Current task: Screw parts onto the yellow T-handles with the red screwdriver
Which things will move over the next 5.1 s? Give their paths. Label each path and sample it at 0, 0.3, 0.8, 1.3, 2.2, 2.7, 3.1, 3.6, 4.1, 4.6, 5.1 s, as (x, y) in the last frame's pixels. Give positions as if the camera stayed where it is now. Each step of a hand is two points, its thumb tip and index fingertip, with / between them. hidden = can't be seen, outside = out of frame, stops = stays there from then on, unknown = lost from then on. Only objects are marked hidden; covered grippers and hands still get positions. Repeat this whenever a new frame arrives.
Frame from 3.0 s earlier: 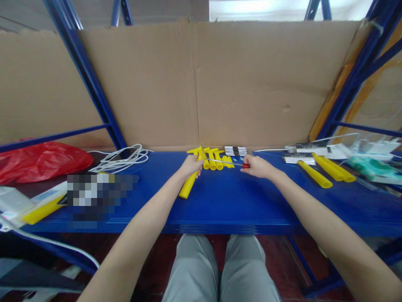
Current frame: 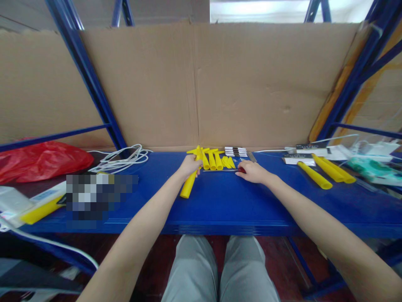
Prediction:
yellow T-handle: (192, 174) (192, 174) (193, 175) (193, 174) (205, 178) (208, 181) (208, 181) (206, 180) (207, 180) (209, 178) (228, 169)
left hand: (201, 165)/(204, 163) (201, 165)/(203, 162) (201, 165)/(205, 163) (203, 165)/(205, 163) (217, 166)/(218, 165) (221, 166)/(219, 166) (219, 168)/(219, 168) (217, 167)/(217, 167) (216, 167)/(216, 168) (220, 165)/(220, 167) (234, 159)/(237, 158)
right hand: (237, 172)/(239, 171) (235, 172)/(236, 170) (228, 170)/(229, 169) (227, 171)/(226, 166) (218, 169)/(216, 167) (219, 169)/(218, 172) (225, 166)/(225, 170) (247, 162)/(248, 166) (244, 161)/(243, 163) (247, 156)/(246, 158) (247, 157)/(246, 159)

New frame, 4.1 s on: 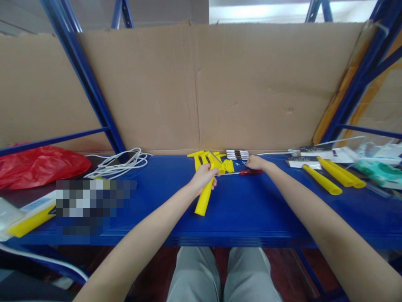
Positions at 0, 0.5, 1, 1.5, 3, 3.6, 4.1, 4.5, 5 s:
yellow T-handle: (208, 185) (210, 183) (230, 173) (223, 167) (186, 173) (180, 163) (182, 165) (184, 168) (185, 169)
red screwdriver: (237, 173) (237, 173) (237, 173) (237, 173) (237, 173) (237, 174) (237, 175) (234, 164) (234, 162)
left hand: (218, 172)/(218, 172) (222, 169)/(222, 171) (236, 162)/(239, 161) (229, 155)/(231, 154) (203, 166)/(209, 158) (188, 155)/(187, 150) (189, 158)/(189, 153) (193, 162)/(193, 157) (195, 162)/(196, 158)
right hand: (246, 164)/(245, 167) (250, 159)/(248, 161) (249, 160)/(248, 162) (245, 165)/(240, 167) (248, 169)/(248, 172) (244, 176)/(244, 176) (242, 177)/(243, 175) (240, 168)/(242, 165) (239, 165)/(240, 163)

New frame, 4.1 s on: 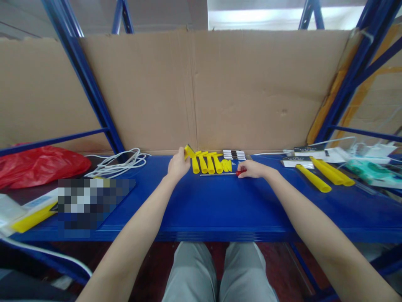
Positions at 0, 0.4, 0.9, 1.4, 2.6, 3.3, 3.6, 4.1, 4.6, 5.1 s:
yellow T-handle: (180, 164) (182, 168) (183, 169) (182, 168) (180, 167) (180, 167) (181, 167) (183, 171) (186, 174) (186, 175)
red screwdriver: (233, 174) (230, 164) (230, 161) (230, 161) (225, 166) (225, 164) (225, 165) (224, 161) (227, 162) (227, 162)
left hand: (187, 158)/(187, 153) (191, 161)/(191, 157) (193, 162)/(194, 158) (192, 161)/(192, 157) (189, 160)/(190, 157) (190, 160)/(190, 156) (190, 159)/(190, 155) (192, 158)/(189, 151) (193, 163)/(192, 155) (194, 165)/(193, 156)
right hand: (238, 177)/(240, 174) (236, 167)/(238, 165) (236, 164)/(237, 163) (234, 165)/(237, 164) (226, 173)/(232, 167) (226, 171)/(231, 170) (226, 170)/(232, 168) (226, 165)/(231, 168) (230, 167)/(233, 165) (231, 168)/(233, 164)

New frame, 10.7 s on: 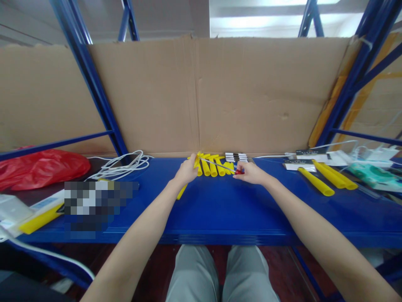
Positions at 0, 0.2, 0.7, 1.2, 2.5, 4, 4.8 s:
red screwdriver: (232, 170) (232, 167) (232, 168) (231, 168) (230, 167) (233, 169) (230, 180)
left hand: (195, 168)/(198, 158) (196, 168)/(198, 157) (196, 167)/(198, 158) (196, 166)/(197, 158) (194, 163)/(195, 156) (196, 168)/(199, 161) (206, 171)/(212, 161)
right hand: (233, 176)/(239, 172) (234, 172)/(238, 171) (235, 172)/(238, 169) (233, 172)/(238, 171) (230, 173)/(235, 171) (236, 174)/(240, 175) (231, 182)/(229, 182)

